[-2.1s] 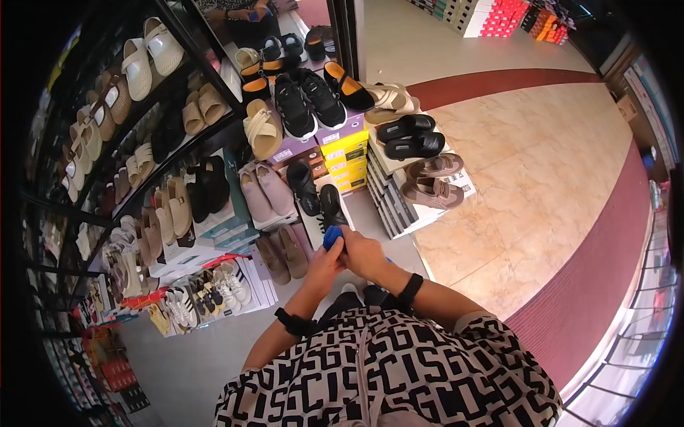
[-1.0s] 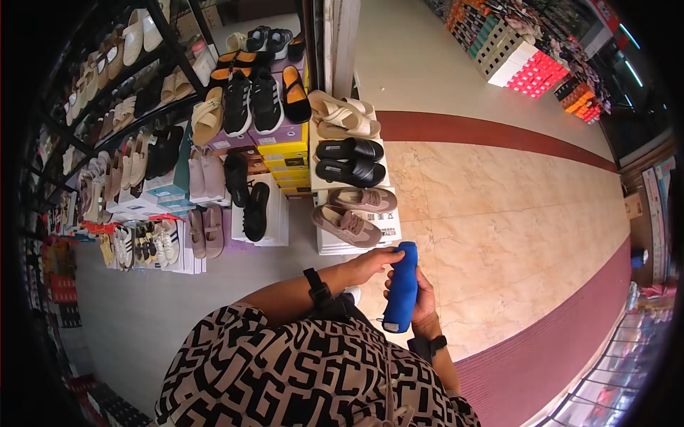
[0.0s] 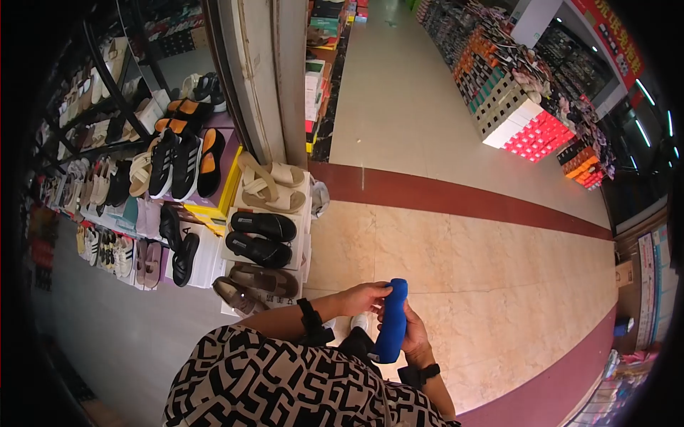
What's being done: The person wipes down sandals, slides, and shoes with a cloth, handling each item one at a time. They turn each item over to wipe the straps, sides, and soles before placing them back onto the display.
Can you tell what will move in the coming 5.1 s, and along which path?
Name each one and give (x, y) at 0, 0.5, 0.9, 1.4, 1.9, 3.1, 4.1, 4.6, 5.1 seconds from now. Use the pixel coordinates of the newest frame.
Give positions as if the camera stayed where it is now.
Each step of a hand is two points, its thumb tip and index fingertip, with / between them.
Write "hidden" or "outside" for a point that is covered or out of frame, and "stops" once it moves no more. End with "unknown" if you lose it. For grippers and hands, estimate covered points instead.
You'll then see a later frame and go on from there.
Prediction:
blue cloth: (392, 320) (363, 245) (310, 200) (281, 172) (276, 176) (278, 190) (247, 161) (221, 160) (256, 199)
cream cross-strap sandal: (258, 179) (258, 179) (258, 179) (258, 179) (258, 179) (240, 205) (246, 203) (254, 210) (239, 225)
left hand: (390, 287)/(401, 292) (335, 220)/(344, 217) (243, 218)/(251, 217) (233, 211)/(241, 212) (241, 198)/(251, 202) (212, 215)/(228, 197) (220, 205)/(241, 196) (226, 204)/(246, 196) (218, 236)/(226, 214)
right hand: (408, 298)/(386, 301) (358, 218)/(345, 230) (298, 182)/(296, 191) (267, 160)/(270, 166) (263, 163)/(267, 170) (263, 184)/(256, 191) (224, 161)/(227, 166) (224, 166)/(209, 159) (246, 231)/(233, 230)

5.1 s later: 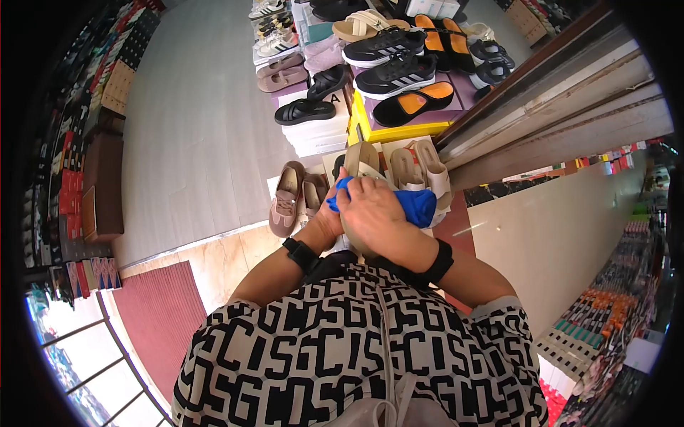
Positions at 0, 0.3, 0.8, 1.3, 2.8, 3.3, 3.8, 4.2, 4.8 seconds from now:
blue cloth: (398, 203) (372, 223) (390, 172) (379, 194) (367, 164) (354, 204) (406, 137) (379, 188) (364, 174)
cream cross-strap sandal: (361, 187) (351, 180) (352, 180) (331, 179) (329, 169) (321, 154) (347, 183) (321, 161) (328, 136)
left hand: (338, 167)/(366, 170) (326, 156)/(361, 160) (336, 152)/(362, 160) (309, 152)/(339, 153) (288, 147)/(329, 139) (291, 135)/(329, 128) (321, 147)/(361, 152) (287, 144)/(326, 133) (301, 119)/(333, 113)
right hand: (356, 206)/(351, 189) (355, 240)/(342, 228) (399, 188)/(381, 167) (380, 201)/(356, 195) (356, 149)/(364, 122) (356, 212)/(338, 200) (403, 117)/(409, 98) (368, 175)/(370, 148) (369, 194)/(367, 167)

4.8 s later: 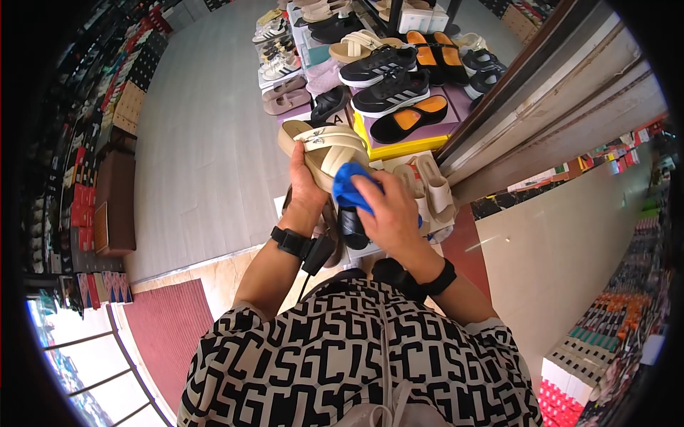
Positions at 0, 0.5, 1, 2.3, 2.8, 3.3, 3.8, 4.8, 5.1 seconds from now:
blue cloth: (355, 187) (381, 204) (363, 179) (396, 236) (397, 205) (393, 108) (336, 231) (434, 231) (443, 231)
cream cross-strap sandal: (324, 154) (318, 164) (356, 206) (372, 194) (364, 184) (365, 187) (339, 170) (405, 187) (416, 194)
left hand: (299, 139)/(329, 132) (288, 145)/(313, 139) (362, 194)/(354, 178) (351, 167)/(363, 165) (339, 181)/(350, 172) (331, 182)/(362, 180) (312, 168)/(340, 164) (401, 187)/(395, 174) (417, 192)/(406, 181)
right hand: (362, 206)/(356, 179) (391, 215)/(383, 192) (358, 186)/(339, 176) (389, 184)/(380, 174) (399, 178)/(391, 171) (390, 119)/(393, 94) (351, 239)/(329, 219) (428, 215)/(427, 203) (437, 216)/(436, 207)

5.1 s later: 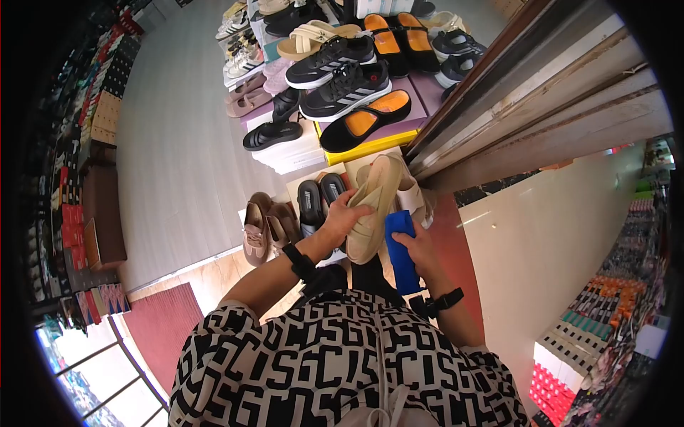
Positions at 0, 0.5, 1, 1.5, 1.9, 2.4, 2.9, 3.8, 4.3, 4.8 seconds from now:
blue cloth: (402, 250) (401, 243) (374, 219) (401, 234) (424, 236) (416, 233) (410, 225) (401, 208) (375, 166) (375, 223)
cream cross-strap sandal: (372, 209) (363, 212) (347, 210) (360, 187) (379, 184) (373, 176) (372, 178) hidden hidden (324, 204)
beige wide-strap slide: (367, 177) (367, 177) (367, 177) (388, 187) (424, 191) (414, 187) (405, 183) (356, 222) (359, 234) (349, 227)
left hand: (371, 209)/(362, 193) (362, 220)/(349, 206) (343, 222)/(331, 211) (354, 199)/(341, 191) (378, 192)/(354, 186) (387, 193)/(355, 185) (379, 189)/(348, 187) (346, 192)/(373, 192) (349, 191)/(375, 202) (316, 183)/(354, 185)
right hand: (394, 235)/(395, 223) (389, 232)/(389, 218) (377, 222)/(371, 200) (403, 242)/(396, 217) (425, 246)/(424, 220) (418, 243)/(416, 217) (413, 235)/(410, 209) (390, 184)/(385, 184) (371, 162)/(360, 144) (345, 234)/(327, 223)

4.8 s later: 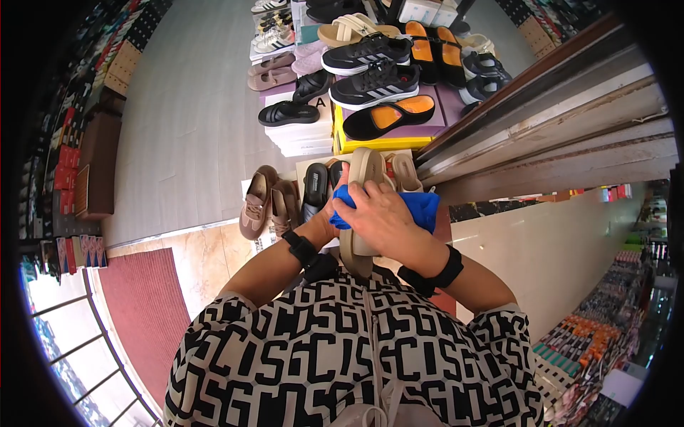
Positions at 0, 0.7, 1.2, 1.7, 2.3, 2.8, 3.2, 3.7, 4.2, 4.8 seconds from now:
blue cloth: (390, 208) (366, 238) (366, 192) (386, 141) (387, 216) (351, 225) (347, 233) (399, 245) (389, 198) (391, 149)
beige wide-strap slide: (363, 208) (341, 187) (356, 197) (359, 208) (339, 185) (325, 180) (319, 176) (364, 188) (355, 182) (343, 177)
left hand: (336, 162)/(374, 170) (312, 152)/(348, 157) (333, 148)/(372, 162) (336, 160)/(378, 175) (309, 142)/(344, 149) (292, 150)/(326, 153) (281, 145)/(313, 145) (325, 142)/(360, 151) (324, 162)/(343, 158) (313, 168)/(359, 164)
right hand: (359, 214)/(344, 200) (363, 249)/(339, 240) (369, 198)/(347, 178) (384, 147)/(381, 122) (370, 190)/(365, 179) (344, 227)/(343, 199) (356, 238)/(334, 222) (384, 186)/(372, 179) (387, 171)/(384, 160) (384, 137)/(400, 114)

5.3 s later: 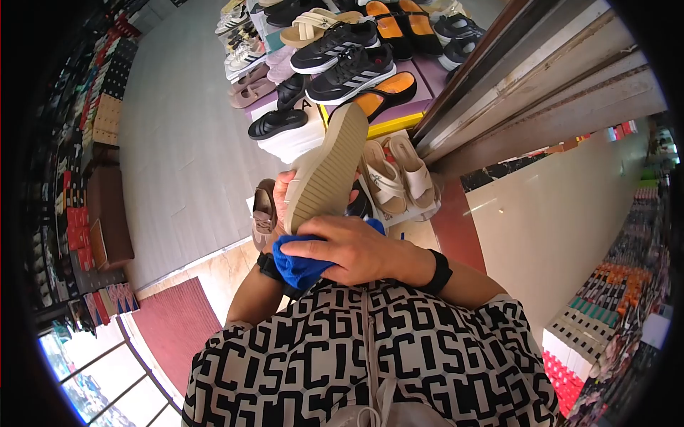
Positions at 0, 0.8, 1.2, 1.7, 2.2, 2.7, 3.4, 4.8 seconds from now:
blue cloth: (306, 259) (379, 234) (381, 197) (383, 190) (430, 213) (422, 211) (334, 266) (153, 250)
cream cross-strap sandal: (383, 177) (383, 177) (383, 177) (378, 172) (417, 190) (413, 183) (326, 233) (159, 229)
beige wide-strap slide: (326, 173) (343, 215) (333, 205) (346, 210) (383, 188) (376, 171) (380, 182) (380, 182)
left hand: (294, 167)/(339, 158) (328, 192)/(346, 195) (316, 192)/(330, 192) (331, 197)/(342, 196) (373, 175)/(368, 178) (379, 170)/(367, 175) (318, 228)/(336, 228) (164, 219)/(177, 221)
right hand: (321, 262)/(287, 241) (366, 223)/(363, 207) (380, 203)/(376, 186) (384, 197)/(379, 183) (431, 223)/(425, 199) (426, 221)/(419, 199) (334, 276)/(326, 249) (150, 255)/(154, 236)

